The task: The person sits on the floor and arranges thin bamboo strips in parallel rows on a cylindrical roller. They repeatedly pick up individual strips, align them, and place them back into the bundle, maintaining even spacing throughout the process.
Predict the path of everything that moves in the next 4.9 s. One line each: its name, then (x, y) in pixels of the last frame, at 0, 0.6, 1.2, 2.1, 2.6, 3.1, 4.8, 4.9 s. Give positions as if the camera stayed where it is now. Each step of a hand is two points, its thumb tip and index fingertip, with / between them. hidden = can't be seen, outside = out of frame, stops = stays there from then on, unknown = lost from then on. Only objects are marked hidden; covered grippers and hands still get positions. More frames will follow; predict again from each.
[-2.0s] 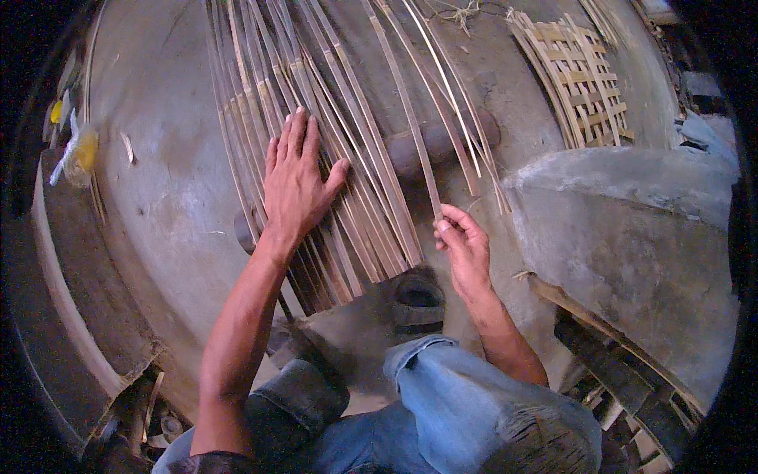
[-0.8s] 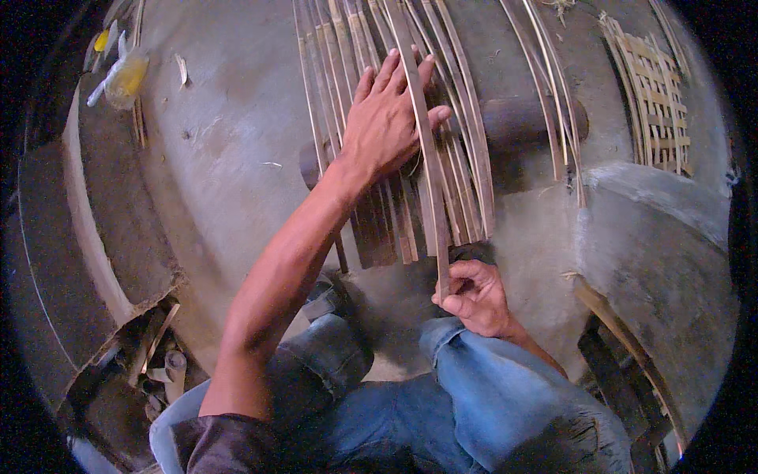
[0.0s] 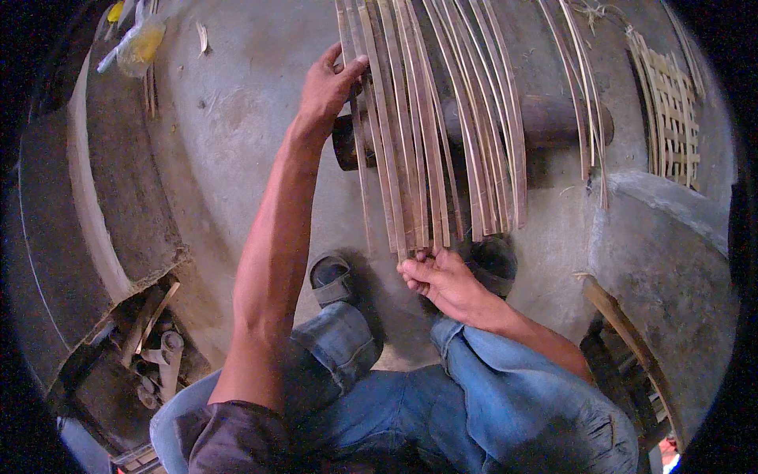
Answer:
flat brown bamboo strip: (383, 124) (372, 130) (374, 133) stops
left hand: (367, 58)/(352, 47) (355, 59)/(353, 46) (353, 61)/(355, 48) (358, 58)/(355, 47) (362, 59)/(356, 46) (361, 59)/(357, 46) (372, 66)/(363, 57) (374, 66)/(364, 58)
right hand: (407, 264)/(404, 266) (399, 258)/(392, 254) (401, 252)/(392, 253) (396, 252)/(395, 249) (399, 253)/(397, 247) (398, 257)/(396, 248) (409, 255)/(407, 252) (410, 255)/(407, 251)

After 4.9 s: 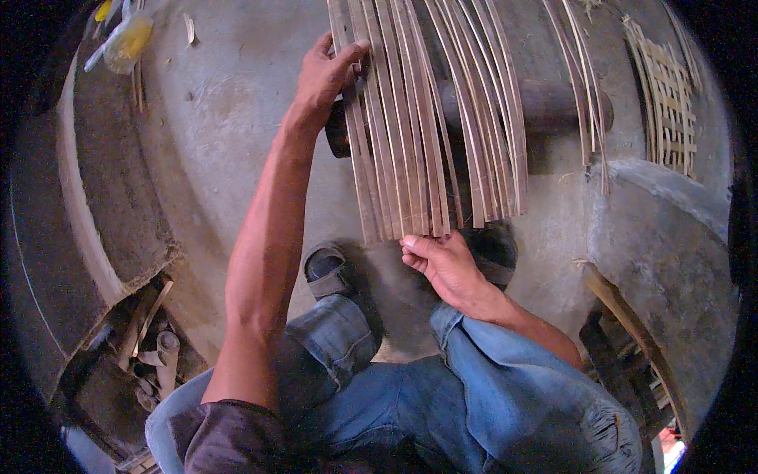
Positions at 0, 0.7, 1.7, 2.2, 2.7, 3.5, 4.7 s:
flat brown bamboo strip: hidden hidden (460, 55) (448, 95) (442, 102) (436, 108) (415, 77)
pale thin bamboo strip: (587, 71) (587, 71) (587, 71) (587, 71) (587, 71) (587, 71) (559, 53)
left hand: (367, 47)/(356, 40) (362, 46)/(349, 44) (443, 75)/(429, 16) (434, 69)/(425, 23) (418, 59)/(411, 19) (411, 57)/(409, 21) (423, 73)/(411, 24)
right hand: (407, 240)/(404, 237) (458, 227)/(456, 217) (483, 237)/(480, 204) (463, 249)/(457, 239) (454, 233)/(454, 229) (449, 233)/(448, 224) (556, 159)/(546, 157)

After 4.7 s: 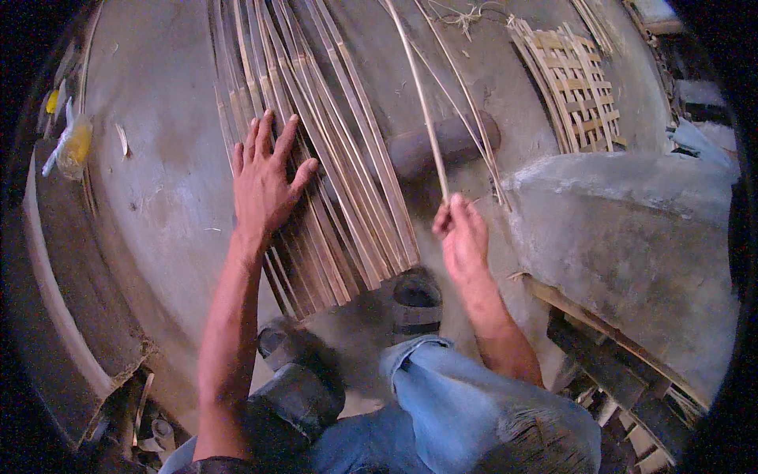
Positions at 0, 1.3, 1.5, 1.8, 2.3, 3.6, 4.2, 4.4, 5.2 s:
pale thin bamboo strip: (423, 101) (385, 140) (376, 143) (390, 145) (394, 154) stops
narrow tan bamboo strip: hidden hidden hidden (379, 151) (386, 166) (305, 196) stops
left hand: (310, 160)/(291, 116) (363, 169)/(326, 121) (364, 175)/(350, 126) (363, 173)/(360, 128) (367, 169)/(353, 117) (297, 154)/(278, 114) (283, 155)/(272, 120) (281, 152)/(272, 120) (277, 152)/(268, 115)
right hand: (456, 197)/(447, 198) (425, 259)/(424, 247) (422, 269)/(415, 257) (421, 263)/(421, 257) (423, 300)/(422, 278) (356, 308)/(375, 300) (352, 301)/(370, 294) (350, 305)/(365, 295) (342, 306)/(337, 303)

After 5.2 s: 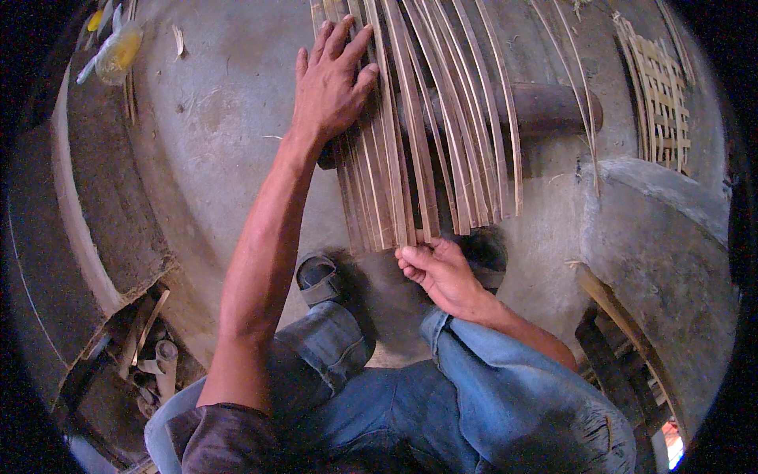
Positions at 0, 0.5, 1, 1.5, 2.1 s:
narrow tan bamboo strip: (394, 122) (397, 122) (382, 98) hidden hidden
long slender bamboo strip: (587, 90) (587, 90) (587, 90) (587, 90) (579, 48)
left hand: (372, 67)/(367, 27) (396, 82)/(369, 28) (388, 84)/(362, 29) (391, 91)/(374, 38) (398, 94)/(372, 37)
right hand: (409, 248)/(402, 244) (416, 243)/(414, 238) (410, 245)/(411, 241) (417, 240)/(410, 239) (580, 190)/(582, 186)

